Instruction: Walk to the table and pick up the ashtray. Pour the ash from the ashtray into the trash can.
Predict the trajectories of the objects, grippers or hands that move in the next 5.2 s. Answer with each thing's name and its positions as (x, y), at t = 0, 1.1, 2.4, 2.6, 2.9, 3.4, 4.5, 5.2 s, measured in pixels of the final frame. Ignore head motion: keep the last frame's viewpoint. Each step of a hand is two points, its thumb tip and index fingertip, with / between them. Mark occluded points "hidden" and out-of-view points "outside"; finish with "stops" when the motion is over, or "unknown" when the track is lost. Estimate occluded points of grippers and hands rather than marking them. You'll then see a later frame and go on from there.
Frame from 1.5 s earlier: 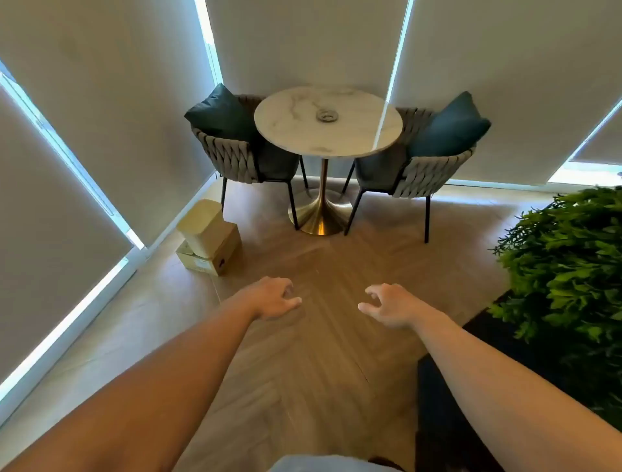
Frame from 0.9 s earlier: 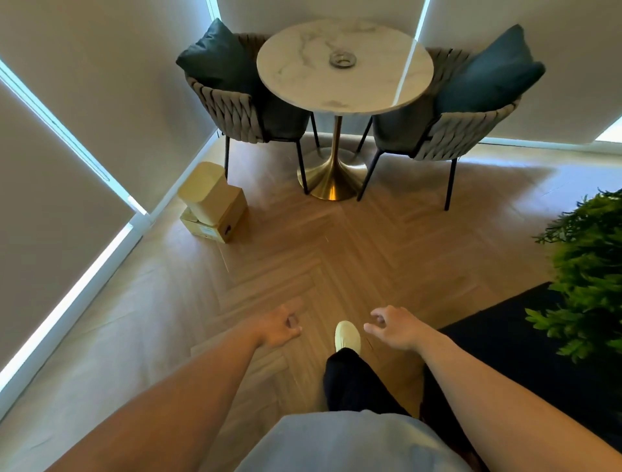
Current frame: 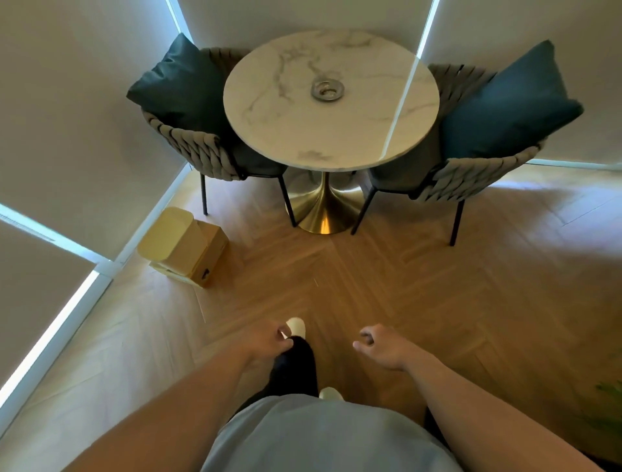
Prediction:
round metal ashtray: (328, 91) (328, 91) (328, 91) (328, 91) (333, 58) (334, 64) (326, 60) (324, 75)
left hand: (293, 340)/(292, 334) (302, 166)/(301, 169) (317, 84)/(314, 86) (318, 82)/(315, 77) (321, 87)/(320, 77) (325, 92)/(325, 82) (322, 96)/(317, 81) (322, 113)/(313, 96)
right hand: (352, 342)/(360, 331) (341, 165)/(349, 170) (347, 78)/(353, 85) (343, 80)/(351, 81) (339, 88)/(347, 80) (339, 94)/(348, 75) (333, 98)/(340, 77) (335, 112)/(333, 89)

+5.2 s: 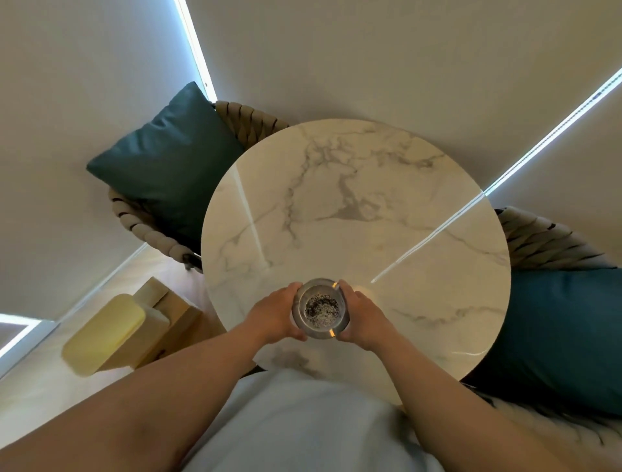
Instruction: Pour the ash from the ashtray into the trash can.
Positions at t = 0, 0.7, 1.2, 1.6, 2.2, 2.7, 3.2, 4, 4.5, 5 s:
round metal ashtray: (321, 308) (300, 320) (204, 334) (63, 371) (12, 397) (45, 373) (70, 352) (105, 340) (94, 354) (98, 350)
left hand: (310, 342)/(305, 289) (302, 357)/(281, 306) (205, 372)/(181, 324) (61, 413)/(32, 365) (13, 440)/outside (24, 418)/(9, 363) (47, 394)/(13, 367) (100, 388)/(57, 361) stops
right hand: (333, 338)/(338, 281) (322, 343)/(308, 283) (224, 356)/(208, 302) (88, 388)/(62, 335) (12, 399)/(19, 364) (55, 344)/(58, 344) (78, 331)/(84, 331) (116, 330)/(114, 329) (111, 342)/(104, 341) (117, 339)/(107, 338)

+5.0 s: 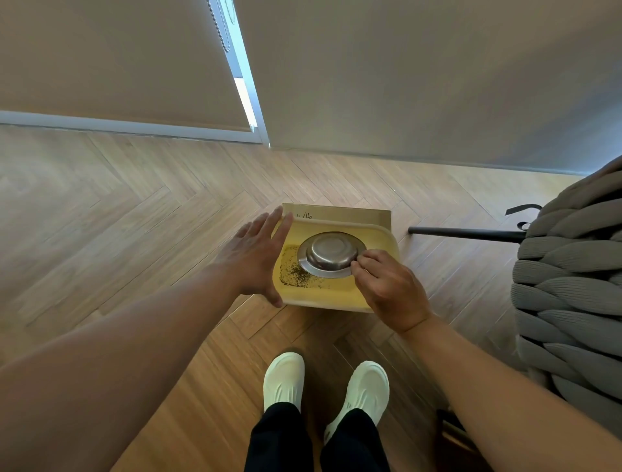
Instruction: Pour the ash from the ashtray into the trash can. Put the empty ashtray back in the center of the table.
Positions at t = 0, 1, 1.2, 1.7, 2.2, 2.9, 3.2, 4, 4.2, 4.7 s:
round metal ashtray: (331, 254) (343, 266) (344, 262) (345, 259) (340, 262) (345, 264) (342, 262) (343, 259) (351, 254) (369, 423)
left hand: (287, 304)/(290, 209) (300, 309)/(302, 223) (304, 310)/(306, 227) (316, 307)/(309, 231) (328, 302)/(314, 238) (335, 302)/(319, 238) (332, 301)/(316, 239) (331, 304)/(316, 226) (336, 310)/(316, 222) outside/(283, 319)
right hand: (364, 274)/(359, 262) (368, 279)/(364, 275) (370, 273)/(366, 269) (374, 270)/(373, 265) (370, 274)/(369, 270) (364, 296)/(365, 243) (356, 297)/(363, 237) (356, 305)/(365, 231) (365, 314)/(375, 228) outside/(439, 381)

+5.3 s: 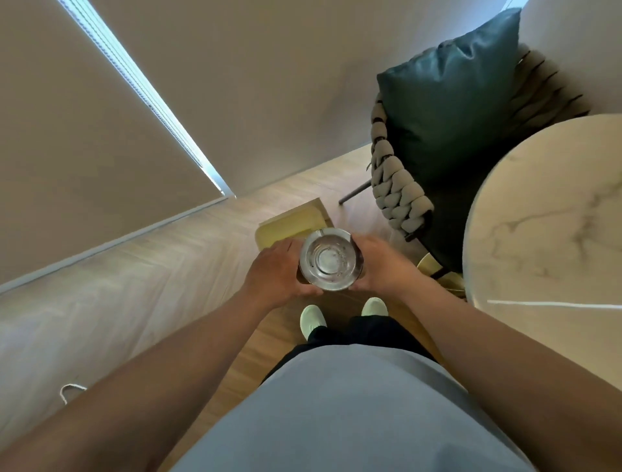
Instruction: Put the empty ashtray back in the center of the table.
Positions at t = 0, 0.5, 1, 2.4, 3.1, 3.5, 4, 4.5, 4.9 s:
round metal ashtray: (330, 259) (411, 299) (549, 376) outside outside outside outside stops
left hand: (324, 291)/(308, 242) (394, 328)/(398, 275) (532, 406)/(538, 342) outside outside outside outside outside outside
right hand: (346, 291)/(346, 245) (409, 329)/(434, 280) (540, 415)/(583, 366) outside outside outside outside outside outside

